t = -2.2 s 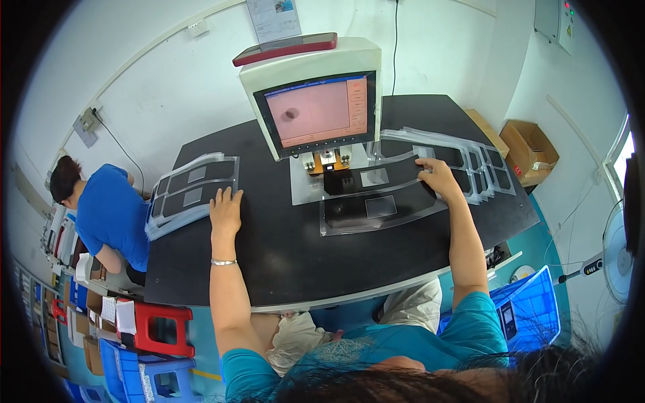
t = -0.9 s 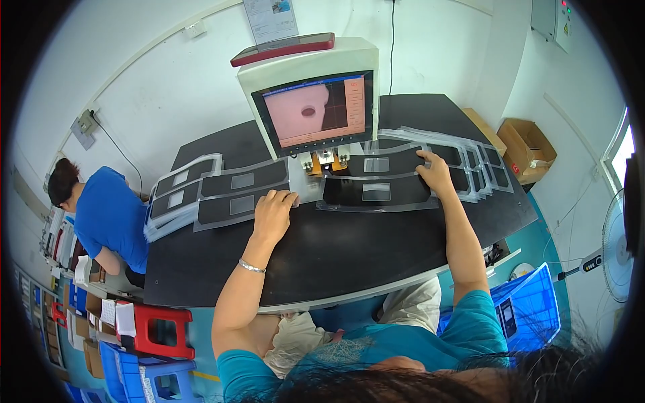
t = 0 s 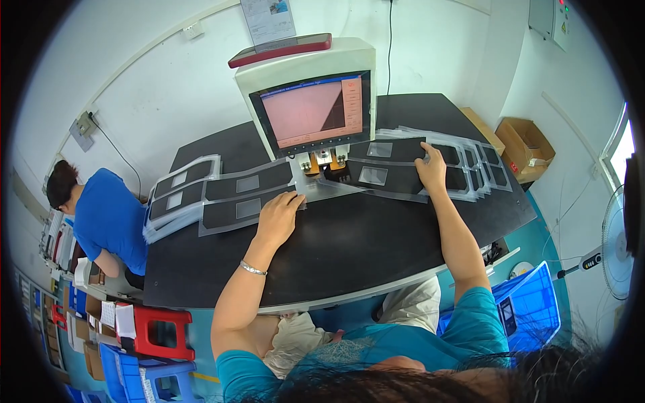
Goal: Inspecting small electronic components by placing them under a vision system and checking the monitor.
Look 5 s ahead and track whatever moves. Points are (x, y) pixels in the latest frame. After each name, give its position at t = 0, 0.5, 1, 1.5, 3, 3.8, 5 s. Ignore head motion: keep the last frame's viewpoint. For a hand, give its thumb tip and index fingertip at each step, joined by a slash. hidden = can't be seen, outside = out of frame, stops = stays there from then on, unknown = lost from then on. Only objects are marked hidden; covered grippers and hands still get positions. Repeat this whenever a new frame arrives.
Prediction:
clear film sheet with two black panels: (378, 163) (379, 162) (401, 162) (416, 163) stops
clear film sheet with two black panels: (248, 196) (247, 197) (267, 205) (285, 206) (275, 185) (273, 180) (375, 189)
left hand: (293, 206)/(300, 196) (293, 206)/(300, 196) (320, 219)/(327, 208) (338, 226)/(344, 212) (310, 200)/(317, 191) (295, 195)/(308, 181) (216, 200)/(205, 190)
right hand: (419, 159)/(422, 143) (420, 159)/(425, 142) (442, 163)/(442, 142) (402, 174)/(403, 156) (406, 180)/(406, 166) (390, 176)/(388, 163) (419, 175)/(416, 160)

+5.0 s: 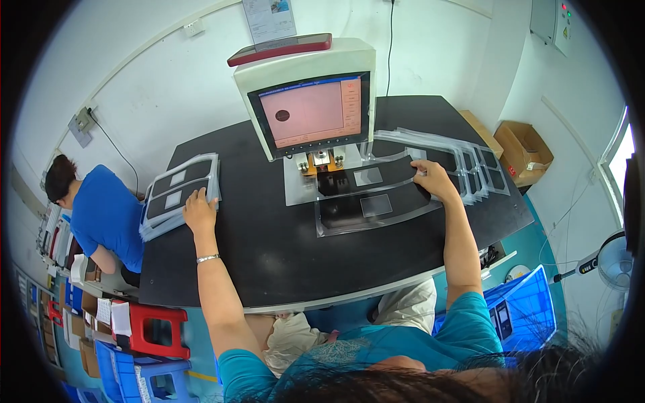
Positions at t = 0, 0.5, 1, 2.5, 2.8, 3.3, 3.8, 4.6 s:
clear film sheet with two black panels: (372, 190) (372, 178) (373, 178) (384, 162) (412, 165) stops
clear film sheet with two black panels: (176, 188) (175, 189) (223, 189) (256, 201) (279, 208) (281, 205) (277, 196) (276, 193)
left hand: (213, 199)/(202, 189) (199, 198)/(199, 188) (262, 192)/(267, 182) (308, 215)/(313, 200) (332, 228)/(338, 212) (332, 229)/(339, 212) (324, 220)/(329, 204) (317, 212)/(326, 194)
right hand: (416, 178)/(414, 163) (416, 170)/(416, 153) (415, 170)/(417, 154) (422, 165)/(425, 147) (443, 165)/(449, 148) (404, 175)/(405, 158) (405, 179)/(404, 166) (405, 179)/(404, 166)

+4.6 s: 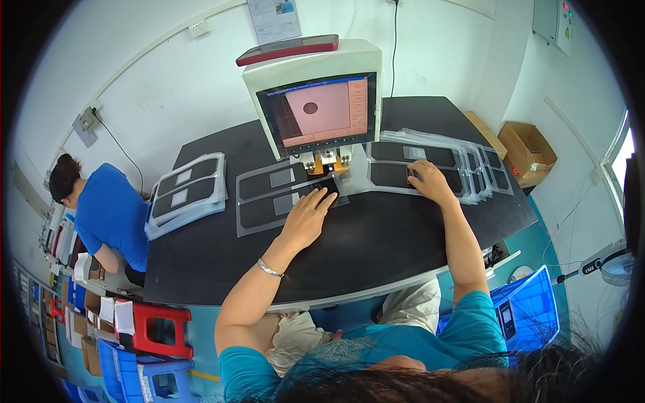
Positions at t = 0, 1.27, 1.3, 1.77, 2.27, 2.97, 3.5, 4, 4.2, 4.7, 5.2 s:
clear film sheet with two black panels: (284, 191) (277, 177) (278, 176) (352, 200) (379, 190) (379, 176) (380, 177) (379, 177) (382, 169) (381, 162) (389, 161)
clear film sheet with two black panels: (182, 187) (182, 187) (182, 187) (182, 187) (182, 187) (209, 187) (251, 197) (254, 197) (258, 199) (260, 200) (263, 202)
left hand: (324, 211)/(333, 193) (297, 195)/(309, 179) (297, 195)/(309, 180) (348, 232)/(361, 218) (218, 197)/(207, 187) (230, 184)/(231, 175) (293, 204)/(298, 193) (297, 205)/(302, 194) (303, 208)/(307, 196) (306, 210)/(310, 198) (313, 213)/(316, 199)
right hand: (411, 179)/(410, 167) (402, 174)/(400, 162) (400, 175)/(398, 163) (392, 184)/(389, 169) (421, 175)/(419, 161) (422, 168)/(422, 153) (422, 169)/(421, 154) (421, 172)/(421, 155) (425, 164)/(427, 147) (420, 163)/(425, 148) (426, 164)/(429, 144)

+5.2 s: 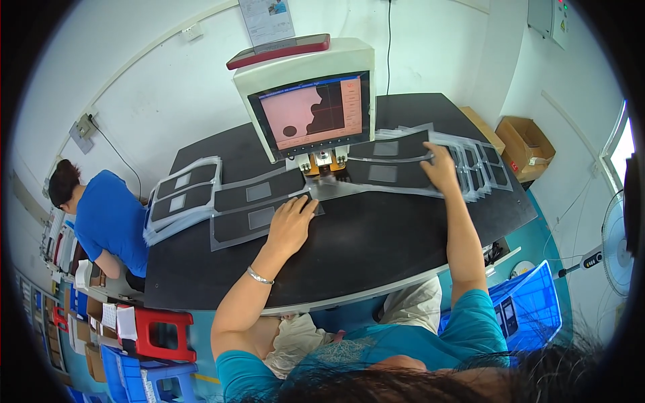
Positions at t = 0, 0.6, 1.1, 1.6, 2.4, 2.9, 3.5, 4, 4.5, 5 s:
clear film sheet with two black panels: (385, 160) (413, 163) (421, 163) (423, 162) (423, 162) (423, 162) (423, 162) (423, 162) (423, 162) hidden
clear film sheet with two black panels: (260, 206) (285, 207) (285, 200) (282, 190) (275, 181) (275, 178) (289, 190) (377, 190) (378, 188) (377, 174)
clear film sheet with two black panels: (180, 191) (180, 191) (180, 191) (180, 191) (180, 191) (180, 191) (180, 191) (180, 191) (184, 192) (214, 190)
left hand: (310, 215)/(314, 200) (336, 227)/(341, 210) (331, 222)/(335, 207) (326, 209)/(331, 192) (301, 200)/(310, 190) (294, 199)/(309, 179) (307, 209)/(321, 193) (253, 188)/(244, 171) (217, 196)/(207, 190) (242, 188)/(244, 181)
right hand: (423, 162)/(426, 142) (406, 175)/(410, 160) (417, 177)/(420, 164) unknown

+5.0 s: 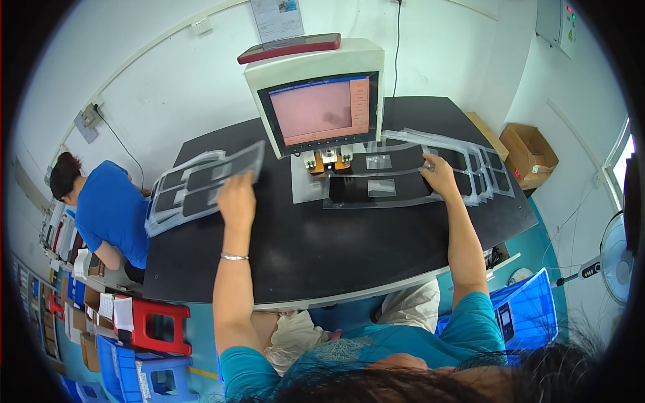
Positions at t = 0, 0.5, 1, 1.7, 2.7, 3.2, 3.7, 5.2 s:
clear film sheet with two black panels: (381, 174) (381, 174) (382, 161) (384, 160) (416, 165) stops
clear film sheet with two black panels: (218, 183) (251, 191) (255, 195) (261, 199) (288, 202) (285, 191) (286, 189) (295, 186)
left hand: (246, 183)/(248, 175) (292, 202)/(296, 188) (297, 205)/(302, 192) (306, 208)/(311, 196) (331, 229)/(339, 209) (327, 214)/(336, 199) (320, 211)/(329, 194) (309, 208)/(326, 192)
right hand: (424, 170)/(425, 154) (423, 171)/(424, 155) (424, 164)/(428, 148) (422, 166)/(427, 149) (415, 178)/(416, 164) (415, 179)/(415, 166) (415, 178)/(415, 166) (387, 178)/(383, 174)

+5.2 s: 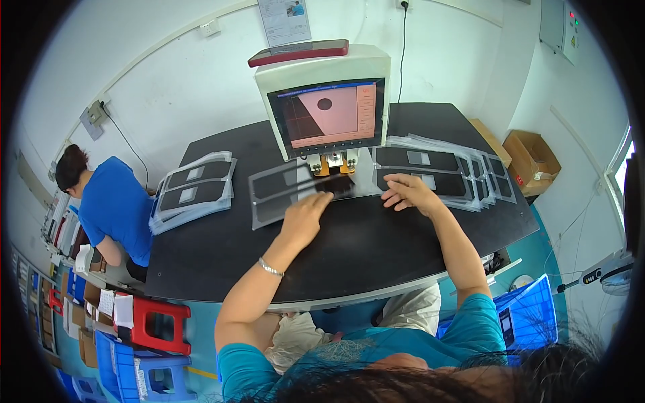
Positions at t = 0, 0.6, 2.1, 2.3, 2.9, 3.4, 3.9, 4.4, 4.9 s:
clear film sheet with two black panels: (300, 188) (384, 202) (382, 183) (382, 183) (382, 183) (386, 170) stops
clear film sheet with two black panels: (192, 183) (192, 183) (258, 186) stops
left hand: (314, 210)/(330, 195) (247, 181)/(238, 167) (298, 203)/(305, 193) stops
right hand: (391, 182)/(386, 179) (423, 184)/(420, 171) (422, 174)/(424, 159) (422, 174)/(424, 159) (422, 175)/(424, 160) (427, 168)/(432, 152) stops

